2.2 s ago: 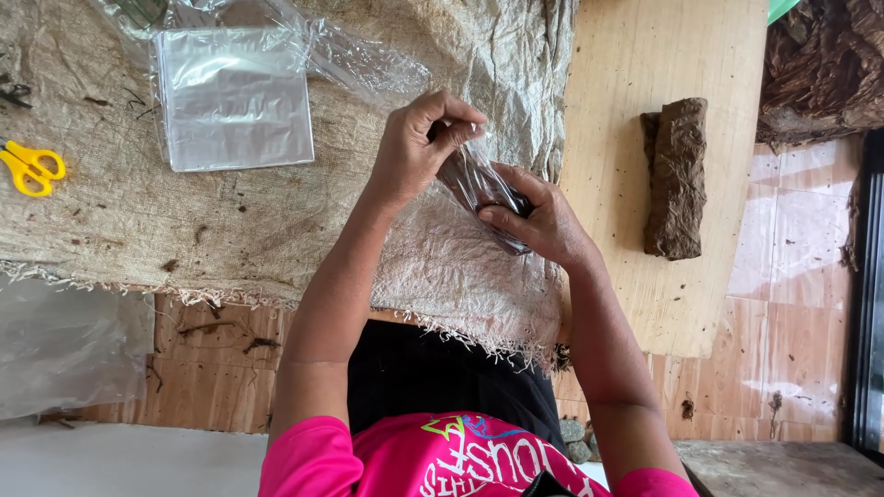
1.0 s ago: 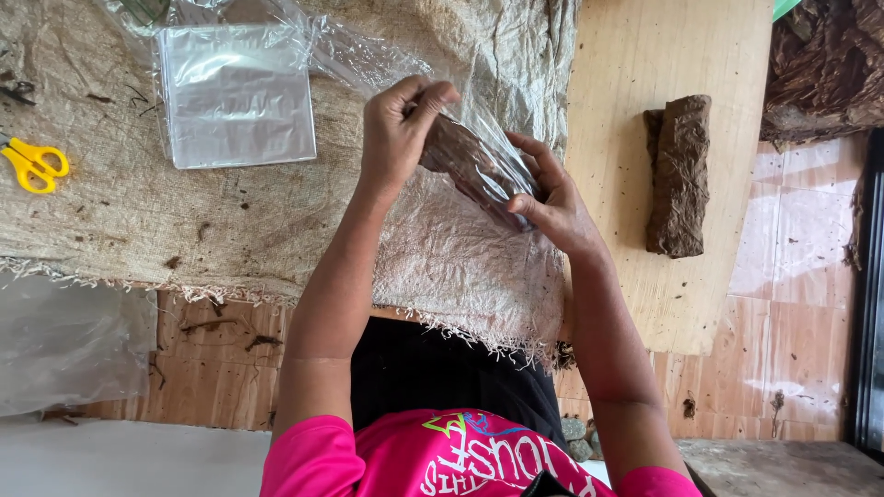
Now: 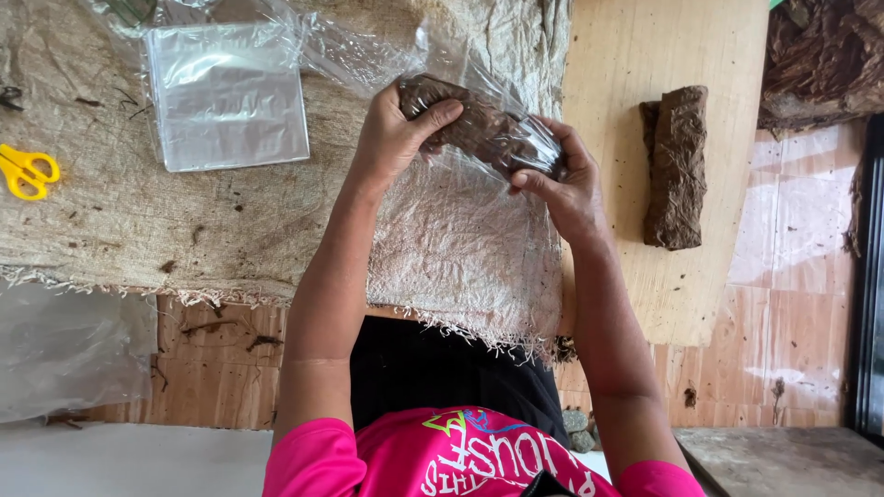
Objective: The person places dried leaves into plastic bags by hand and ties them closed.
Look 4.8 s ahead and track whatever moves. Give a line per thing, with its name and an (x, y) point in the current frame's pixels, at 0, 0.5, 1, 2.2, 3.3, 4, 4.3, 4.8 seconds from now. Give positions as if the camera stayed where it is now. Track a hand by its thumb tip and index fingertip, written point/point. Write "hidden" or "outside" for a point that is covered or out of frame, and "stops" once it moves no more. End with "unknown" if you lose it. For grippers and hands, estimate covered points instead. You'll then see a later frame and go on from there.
leaf bundle in tied plastic bag: (482, 128) (510, 104) (496, 134) (506, 177) hidden hidden hidden hidden
clear plastic bag: (356, 59) (356, 59) (356, 59) (356, 59) (356, 59) (408, 103) (473, 115) (493, 110)
left hand: (451, 111)/(443, 101) (452, 114)/(445, 74) (452, 107)/(452, 79) (483, 153)/(474, 131) (423, 134)/(430, 125) (467, 120)/(468, 116) (513, 133)/(503, 108) (321, 80)/(352, 27)
right hand: (515, 183)/(534, 123) (545, 155)/(569, 112) (507, 198)/(530, 126) (653, 118)/(594, 93) (576, 119)/(556, 120) (503, 160)/(543, 114) (582, 121)/(578, 124) (604, 119)/(609, 111)

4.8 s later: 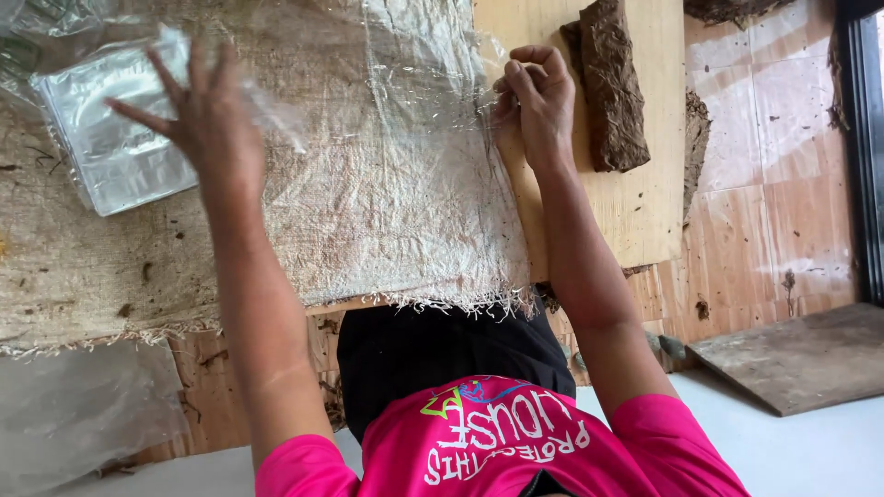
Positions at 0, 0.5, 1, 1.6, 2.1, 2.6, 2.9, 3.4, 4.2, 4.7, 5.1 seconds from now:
folded brown dried leaf bundle: (610, 86) (610, 86) (610, 86) (592, 74) (533, 103) (535, 128) (499, 165) (496, 155) (506, 161) (489, 182) (499, 169)
clear plastic bag: (401, 90) (343, 99) (409, 71) (438, 37) (371, 69) (358, 69) (347, 71) (404, 62) (437, 65) (439, 87) (476, 100)
left hand: (225, 110)/(236, 48) (419, 103)/(387, 73) (416, 99)/(422, 97) (445, 79)/(474, 64) (423, 123)/(438, 103) (408, 104)/(429, 77) (412, 100)/(435, 71) (437, 119)/(469, 68) (487, 154)/(535, 118) (472, 170)/(529, 134) (482, 174)/(552, 146)
right hand: (511, 66)/(514, 57) (486, 111)/(506, 73) (594, 83)/(607, 68) (566, 97)/(596, 68) (529, 129)/(554, 89) (538, 135)/(550, 117) (514, 176)/(519, 153) (495, 158)/(498, 135) (518, 165)/(509, 152) (497, 211)/(493, 175) (514, 203)/(507, 185)

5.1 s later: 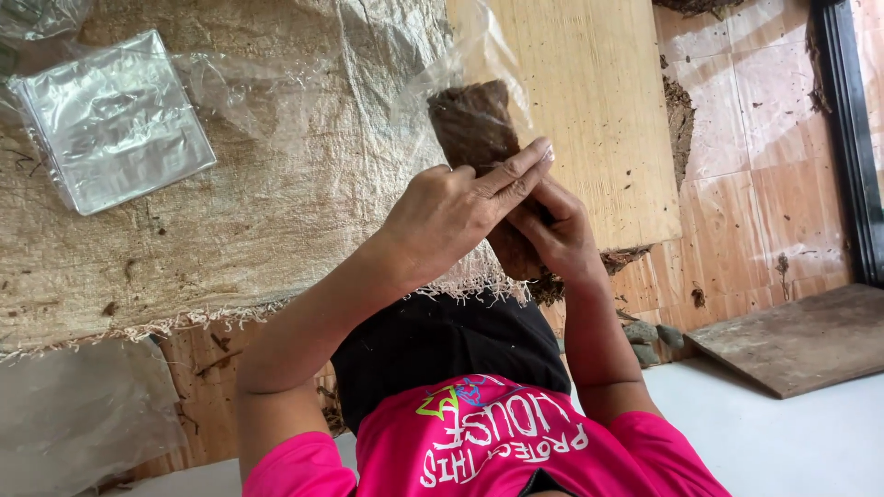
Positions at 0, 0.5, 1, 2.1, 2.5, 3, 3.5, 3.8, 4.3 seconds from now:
folded brown dried leaf bundle: (492, 177) (493, 169) (496, 173) (468, 190) (434, 148) (358, 99) (344, 87) (360, 99) (379, 114)
clear plastic bag: (467, 108) (495, 162) (508, 187) (490, 212) (465, 158) (397, 102) (374, 94) (396, 112) (414, 129)
left hand: (474, 182)/(544, 154) (503, 255)/(555, 242) (536, 320)/(553, 299) (471, 179)/(452, 160) (430, 137)/(428, 130) (343, 92)/(339, 69) (309, 72)/(320, 50) (315, 87)/(324, 65) (335, 105)/(348, 82)
right hand: (508, 211)/(501, 193) (497, 212)/(509, 157) (489, 211)/(491, 157) (494, 240)/(475, 191) (498, 206)/(499, 156) (568, 175)/(685, 90) (523, 176)/(513, 145) (505, 178)/(530, 129) (492, 165)/(518, 133)

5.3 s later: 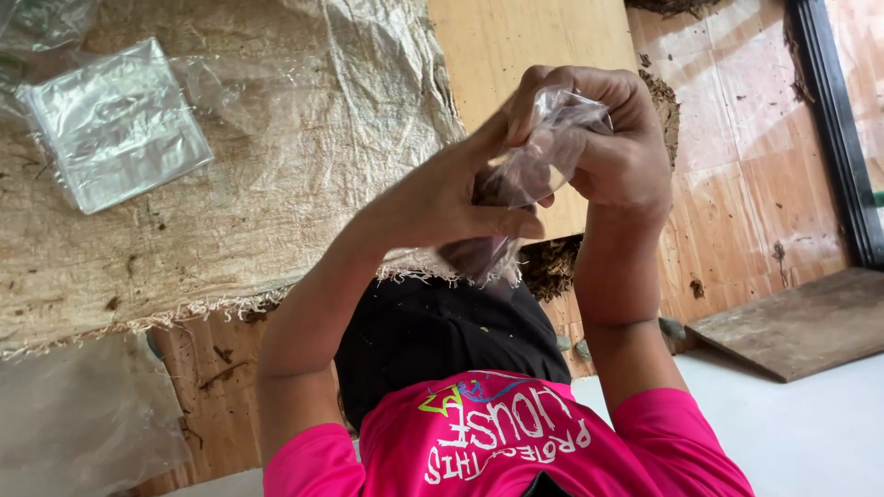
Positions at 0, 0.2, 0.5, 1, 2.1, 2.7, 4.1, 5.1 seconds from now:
folded brown dried leaf bundle: (486, 228) (476, 274) (473, 265) (470, 276) (404, 341) hidden (483, 212) (485, 167)
clear plastic bag: (506, 196) (478, 253) (472, 243) (470, 253) (404, 343) (506, 277) (482, 205) (485, 167)
left hand: (535, 245)/(541, 87) (532, 225)/(544, 215) (501, 202)/(517, 212) (509, 190)/(505, 221) (498, 295)/(471, 305) (470, 269)/(475, 250) (504, 110)/(507, 119) (446, 80)/(440, 73)
right hand: (542, 140)/(527, 131) (532, 140)/(526, 127) (540, 145)/(514, 120) (556, 90)/(570, 59) (535, 275)/(509, 277) (546, 282)/(552, 276) (511, 123)/(512, 132) (451, 82)/(452, 64)

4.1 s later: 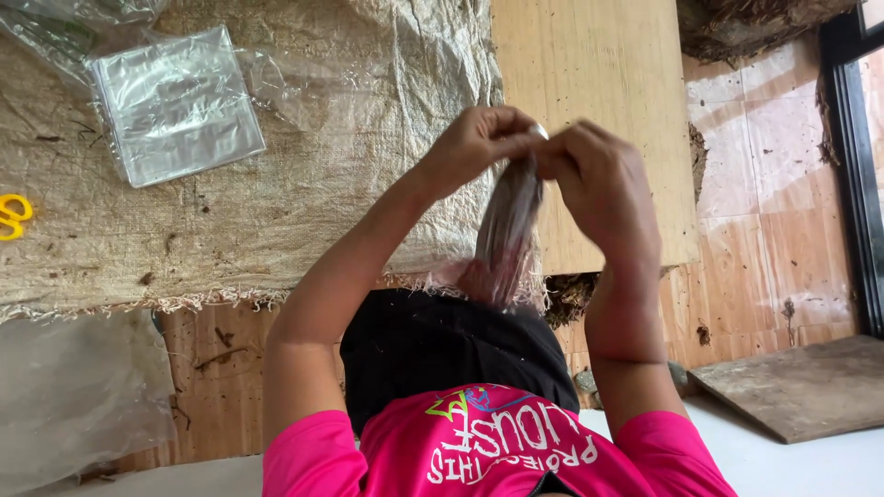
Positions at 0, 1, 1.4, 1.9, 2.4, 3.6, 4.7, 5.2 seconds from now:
folded brown dried leaf bundle: (504, 235) (509, 190) (509, 203) (496, 204) (463, 208) (465, 180) (463, 90) (457, 62)
clear plastic bag: (504, 228) (509, 190) (510, 201) (499, 197) (468, 203) (467, 172) (460, 87) (457, 62)
left hand: (536, 138)/(537, 147) (480, 102)/(475, 95) (489, 115)/(485, 112) (484, 108)/(485, 107) (475, 102)/(477, 93) (456, 81)/(444, 74) (398, 50)/(373, 1) (385, 52)/(370, 20)
right hand: (542, 152)/(541, 160) (485, 106)/(487, 89) (484, 127)/(493, 119) (483, 121)/(493, 118) (486, 110)/(491, 105) (460, 156)/(483, 61) (544, 83)/(532, 55) (511, 106)/(517, 64)

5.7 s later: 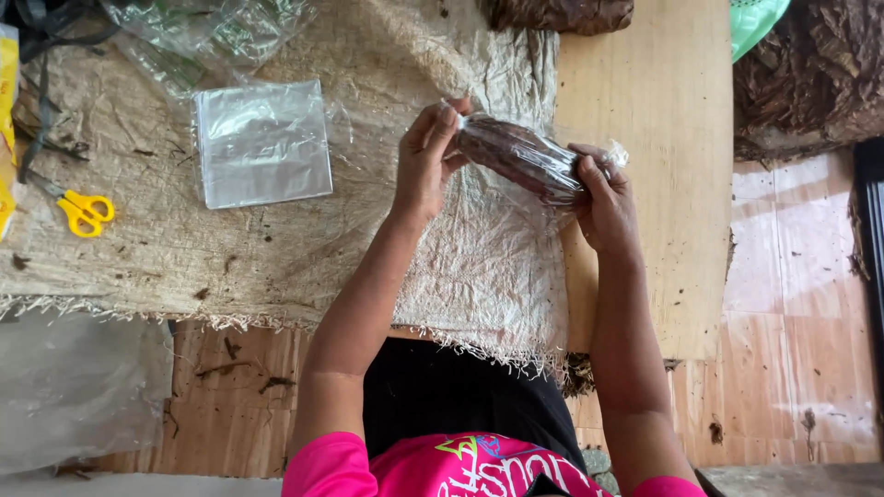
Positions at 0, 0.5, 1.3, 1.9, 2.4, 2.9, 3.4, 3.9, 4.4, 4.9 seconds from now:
folded brown dried leaf bundle: (522, 159) (526, 161) (542, 156) (518, 277) hidden hidden hidden hidden hidden hidden
clear plastic bag: (525, 159) (529, 161) (542, 156) (526, 273) hidden hidden hidden hidden hidden hidden
clear plastic bag: (362, 135) (362, 135) (362, 135) (362, 135) (362, 135) (362, 135) (407, 169) (483, 209) (470, 184) (461, 196)
left hand: (452, 116)/(460, 106) (480, 143)/(474, 95) (487, 148)/(487, 126) (498, 225)/(483, 221) (351, 92)/(349, 84) (343, 192)/(348, 186) (457, 259)/(453, 208) (484, 283)/(501, 260) (514, 176)/(519, 132) (505, 168)/(500, 118)
right hand: (588, 162)/(576, 150) (591, 165)/(586, 152) (648, 158)/(605, 160) (659, 142)/(611, 142) (652, 141)/(606, 144) (618, 138)/(579, 149) (610, 143)/(578, 151) (565, 160)/(560, 161) (574, 97)/(591, 72) (581, 13)/outside

